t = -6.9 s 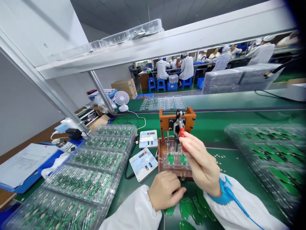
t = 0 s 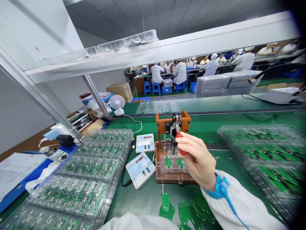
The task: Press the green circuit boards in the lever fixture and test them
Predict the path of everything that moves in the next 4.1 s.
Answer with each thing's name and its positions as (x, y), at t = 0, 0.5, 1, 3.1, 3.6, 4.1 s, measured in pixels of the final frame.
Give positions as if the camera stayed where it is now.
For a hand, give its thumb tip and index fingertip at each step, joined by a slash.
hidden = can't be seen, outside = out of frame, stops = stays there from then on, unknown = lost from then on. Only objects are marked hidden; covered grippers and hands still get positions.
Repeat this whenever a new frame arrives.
red-handled fixture lever: (179, 137) (178, 97) (172, 99) stops
right hand: (181, 151)/(177, 146) (176, 81)/(167, 86) (195, 141)/(192, 139) (281, 123)/(283, 123) (294, 115)/(300, 118) (221, 197)/(221, 201)

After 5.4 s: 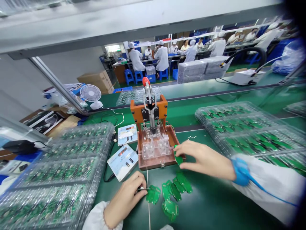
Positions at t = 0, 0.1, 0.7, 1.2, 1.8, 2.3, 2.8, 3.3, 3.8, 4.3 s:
red-handled fixture lever: (146, 82) (146, 82) (146, 82) (146, 82) (146, 82) (138, 113) (150, 123) stops
green circuit board: hidden hidden (145, 156) (149, 151) stops
green circuit board: (178, 157) (174, 150) (163, 151) (163, 150) (160, 150) (160, 150) (160, 150) hidden hidden hidden
left hand: (144, 190)/(145, 192) (143, 189)/(143, 190) (144, 153)/(144, 151) (150, 148)/(150, 144) (154, 166)/(159, 165) (172, 188)/(175, 181) (172, 182)/(174, 179) (129, 144)/(130, 152) (130, 165)/(132, 138) (127, 166)/(128, 138)
right hand: (180, 166)/(177, 160) (172, 157)/(170, 151) (162, 154)/(160, 146) (163, 154)/(161, 149) (162, 84)/(157, 85) (143, 97)/(121, 81) (154, 142)/(142, 138) (157, 143)/(147, 137) stops

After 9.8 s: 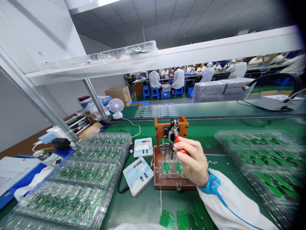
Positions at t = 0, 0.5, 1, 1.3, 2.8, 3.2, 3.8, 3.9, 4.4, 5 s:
red-handled fixture lever: (178, 142) (172, 102) stops
green circuit board: hidden hidden hidden hidden hidden hidden hidden hidden (167, 220) (167, 170)
green circuit board: hidden hidden hidden hidden hidden hidden hidden hidden (202, 209) (183, 170)
right hand: (179, 154)/(172, 152) (170, 93)/(165, 100) (196, 133)/(194, 133) (180, 165)/(176, 161) (303, 143)/(305, 144) (292, 142)/(296, 141) (231, 175)/(232, 181) (214, 205)/(212, 207) (202, 220)/(198, 211) (183, 175)/(181, 168)

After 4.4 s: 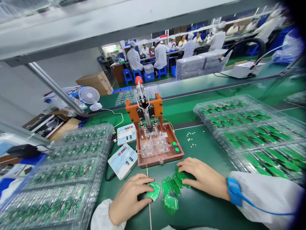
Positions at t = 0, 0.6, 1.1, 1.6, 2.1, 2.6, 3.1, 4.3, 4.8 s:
red-handled fixture lever: (139, 80) (139, 80) (139, 80) (139, 80) (139, 80) (131, 73) (142, 122) (146, 122) (146, 121)
green circuit board: (153, 190) (148, 150) stops
green circuit board: (182, 173) (162, 147) (161, 146) stops
left hand: (150, 199)/(154, 194) (150, 155)/(148, 150) (150, 153)/(149, 150) (149, 152)/(149, 150) (168, 178)/(172, 172) (174, 182)/(177, 173) (175, 182)/(178, 173) (153, 168)/(154, 172) (131, 162)/(130, 138)
right hand: (182, 181)/(179, 176) (163, 151)/(161, 146) (161, 150)/(159, 145) (160, 150)/(160, 148) (168, 114)/(164, 112) (120, 51)/(119, 66) (150, 138)/(131, 131) (153, 145)/(141, 134) (152, 146)/(141, 135)

